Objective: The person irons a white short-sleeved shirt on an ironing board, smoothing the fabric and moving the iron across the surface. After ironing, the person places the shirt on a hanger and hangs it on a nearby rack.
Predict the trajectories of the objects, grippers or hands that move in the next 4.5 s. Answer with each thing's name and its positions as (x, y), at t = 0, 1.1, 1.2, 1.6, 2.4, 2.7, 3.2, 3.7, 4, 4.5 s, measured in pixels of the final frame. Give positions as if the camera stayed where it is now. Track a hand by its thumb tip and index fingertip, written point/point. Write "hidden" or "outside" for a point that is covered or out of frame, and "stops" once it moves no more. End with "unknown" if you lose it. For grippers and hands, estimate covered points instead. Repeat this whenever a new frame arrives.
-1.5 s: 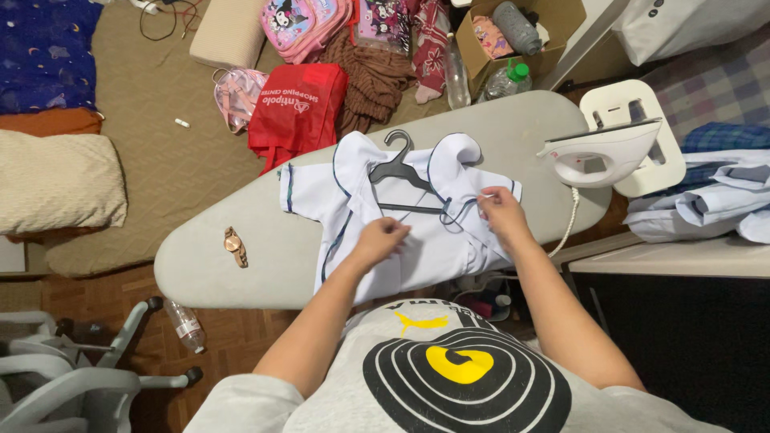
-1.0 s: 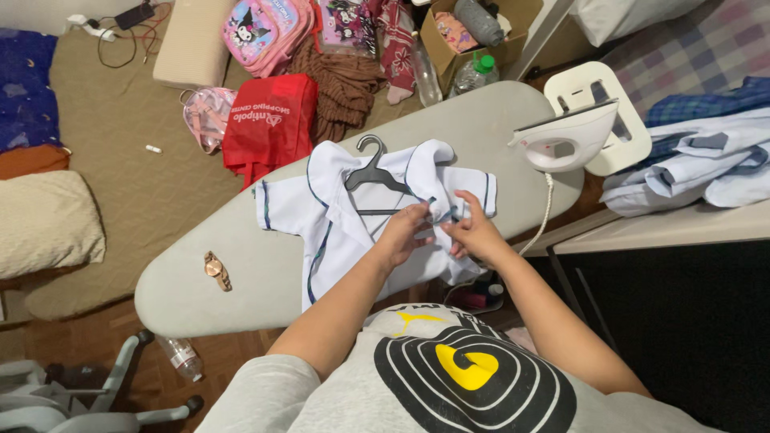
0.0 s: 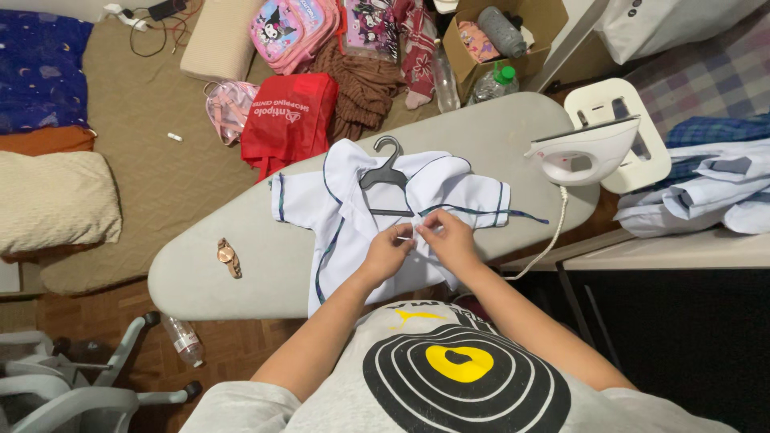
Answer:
small white blouse with blue trim: (391, 229) (398, 240) (400, 243) stops
left hand: (415, 242)/(417, 228) (390, 216)/(389, 212) (390, 214)/(390, 213) (394, 223)/(391, 218) (393, 215)/(387, 221) (394, 222)/(387, 217) (395, 229)/(391, 217) (390, 223)/(394, 217) (391, 222)/(394, 218) (387, 235)/(399, 218)
right hand: (419, 228)/(426, 223) (410, 223)/(418, 223) (409, 221)/(418, 225) (400, 218)/(409, 215) (400, 220)/(402, 219) stops

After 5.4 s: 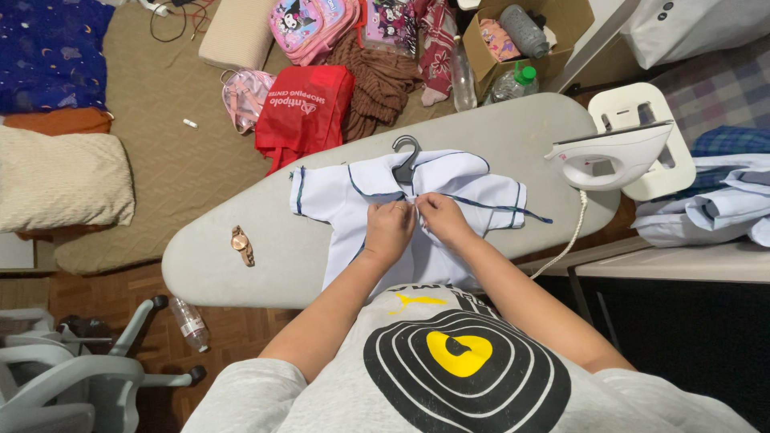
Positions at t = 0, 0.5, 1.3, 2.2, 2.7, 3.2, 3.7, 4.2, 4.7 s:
small white blouse with blue trim: (413, 238) (414, 238) (409, 233) (400, 234) (406, 232) (408, 239) (411, 242) (470, 222) (483, 227)
small black plastic hanger: (404, 173) (404, 173) (404, 173) (404, 173) (400, 182) (392, 198) (426, 199) (540, 159) (516, 169)
left hand: (414, 211)/(410, 213) (411, 206)/(408, 207) (405, 202)/(407, 206) (317, 242)/(311, 235) (336, 201)/(331, 190) (355, 236)/(342, 205) (384, 237)/(378, 210) (352, 153)/(346, 136) (406, 173)/(401, 135)
right hand: (418, 201)/(414, 207) (418, 200)/(415, 210) (416, 204)/(418, 201) (487, 232)/(484, 228) (468, 213)/(477, 195) (446, 199)/(447, 178) (436, 196)/(434, 189) (566, 142)/(561, 138) (531, 153)/(528, 148)

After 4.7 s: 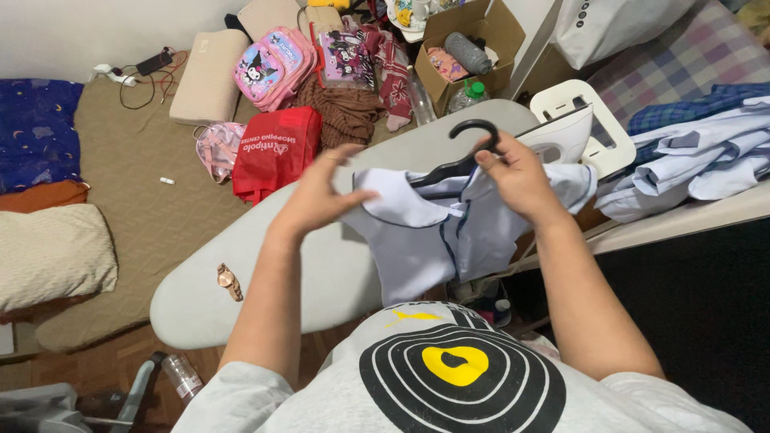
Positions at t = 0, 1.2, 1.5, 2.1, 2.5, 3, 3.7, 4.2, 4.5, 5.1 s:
small white blouse with blue trim: (451, 229) (435, 224) (435, 229) (520, 221) (613, 264) (724, 338) (687, 346) (627, 280) (621, 248) (596, 258)
small black plastic hanger: (460, 167) (438, 165) (442, 167) (571, 135) (703, 196) outside (717, 296) (644, 242) (613, 207) hidden
left hand: (370, 190)/(359, 158) (378, 189)/(373, 179) (380, 186)/(377, 174) (388, 147)/(373, 120) (488, 205)/(492, 199) (511, 257)/(515, 250) (529, 229)/(531, 218) (530, 224)/(533, 211) (537, 228)/(541, 214) (525, 232)/(527, 220)
right hand: (478, 154)/(475, 150) (551, 168)/(548, 157) (533, 194)/(544, 171) (664, 209)/(654, 197) outside/(765, 289) outside (713, 387)/(718, 385) (640, 306)/(642, 315) (617, 265)/(622, 272) (598, 261)/(600, 272)

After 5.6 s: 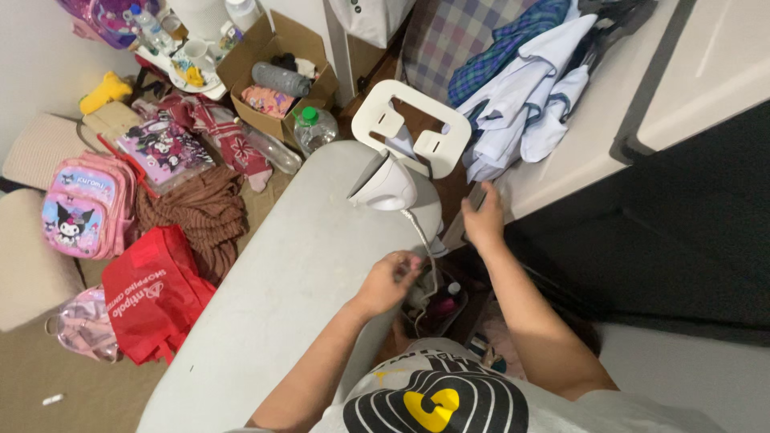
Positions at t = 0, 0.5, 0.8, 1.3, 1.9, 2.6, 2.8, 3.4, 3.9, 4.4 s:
larger white blouse with blue trim: (553, 118) (550, 105) (547, 102) (558, 100) (576, 72) (523, 214) (509, 249) (541, 328) (555, 345) (596, 352)
large black plastic hanger: hidden hidden hidden hidden hidden (553, 167) (545, 189) (577, 239) (559, 247) (609, 269)
blue-green plaid skirt: hidden hidden hidden hidden hidden (517, 176) (506, 196) (500, 261) (489, 284) (506, 318)
left hand: (414, 272)/(415, 260) (505, 168)/(498, 152) (506, 159)/(497, 150) (493, 154)/(492, 146) (509, 119)/(507, 110) (539, 228)/(528, 194) (517, 235)/(518, 224) (440, 266)/(439, 257) (419, 328)/(404, 297) (498, 255)/(493, 239)
right hand: (465, 200)/(484, 182) (533, 120)/(562, 117) (526, 109)/(532, 119) (555, 104)/(553, 108) (600, 64)/(583, 75) (493, 256)/(502, 240) (489, 283)/(492, 270) (603, 374)/(585, 348) (654, 372)/(608, 336) (698, 361)/(663, 336)

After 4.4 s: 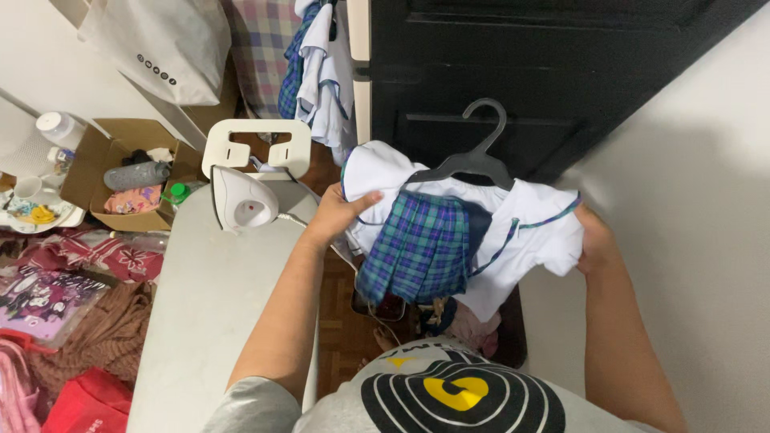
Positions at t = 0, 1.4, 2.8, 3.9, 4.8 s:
larger white blouse with blue trim: (499, 235) (428, 203) (431, 182) (424, 229) (427, 196)
large black plastic hanger: (472, 164) (466, 142) (521, 157) (448, 197) (474, 176)
blue-green plaid skirt: (421, 247) (566, 270) (507, 288) (488, 295) (485, 300)
left hand: (377, 192)/(374, 186) (365, 172)/(369, 165) (443, 231)/(441, 231) (450, 232)/(454, 233) (473, 242)/(475, 237)
right hand: (574, 200)/(548, 199) (587, 210)/(546, 221) (533, 207)/(545, 193) (465, 247)/(474, 237) (480, 229)/(477, 233)

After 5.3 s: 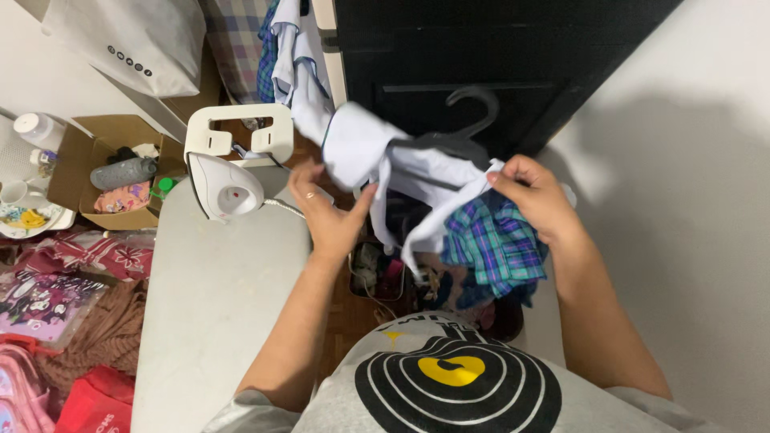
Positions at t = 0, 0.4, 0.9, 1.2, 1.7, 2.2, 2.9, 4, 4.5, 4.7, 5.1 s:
larger white blouse with blue trim: (409, 180) (382, 218) (361, 286) (359, 316) (332, 298) (330, 284) (381, 209) (389, 234) (311, 293) (318, 304) (316, 276)
large black plastic hanger: (455, 144) (383, 170) (365, 253) (365, 286) (338, 267) (336, 252) (395, 174) (447, 171) (413, 181) (348, 187) (293, 180)
blue-green plaid skirt: (493, 247) (483, 225) (472, 200) (385, 172) (314, 190) (260, 142) stops
left hand: (368, 188)/(327, 172) (355, 203)/(334, 204) (342, 281)/(325, 278) (341, 303)/(321, 296) (313, 286)/(295, 286) (310, 271)/(295, 275) (316, 200)/(300, 169) (308, 210)/(312, 195) (327, 271)/(313, 264) (325, 252)/(325, 244) (298, 228)/(309, 228)
right hand: (491, 175)/(502, 187) (509, 146)/(504, 150) (469, 162)/(471, 135) (381, 148)/(383, 129) (307, 171)/(303, 151) (310, 196)/(305, 194) (420, 180)/(420, 170) (466, 169)/(462, 169) (416, 182)/(404, 191) (373, 196)/(367, 208) (341, 271)/(332, 256)

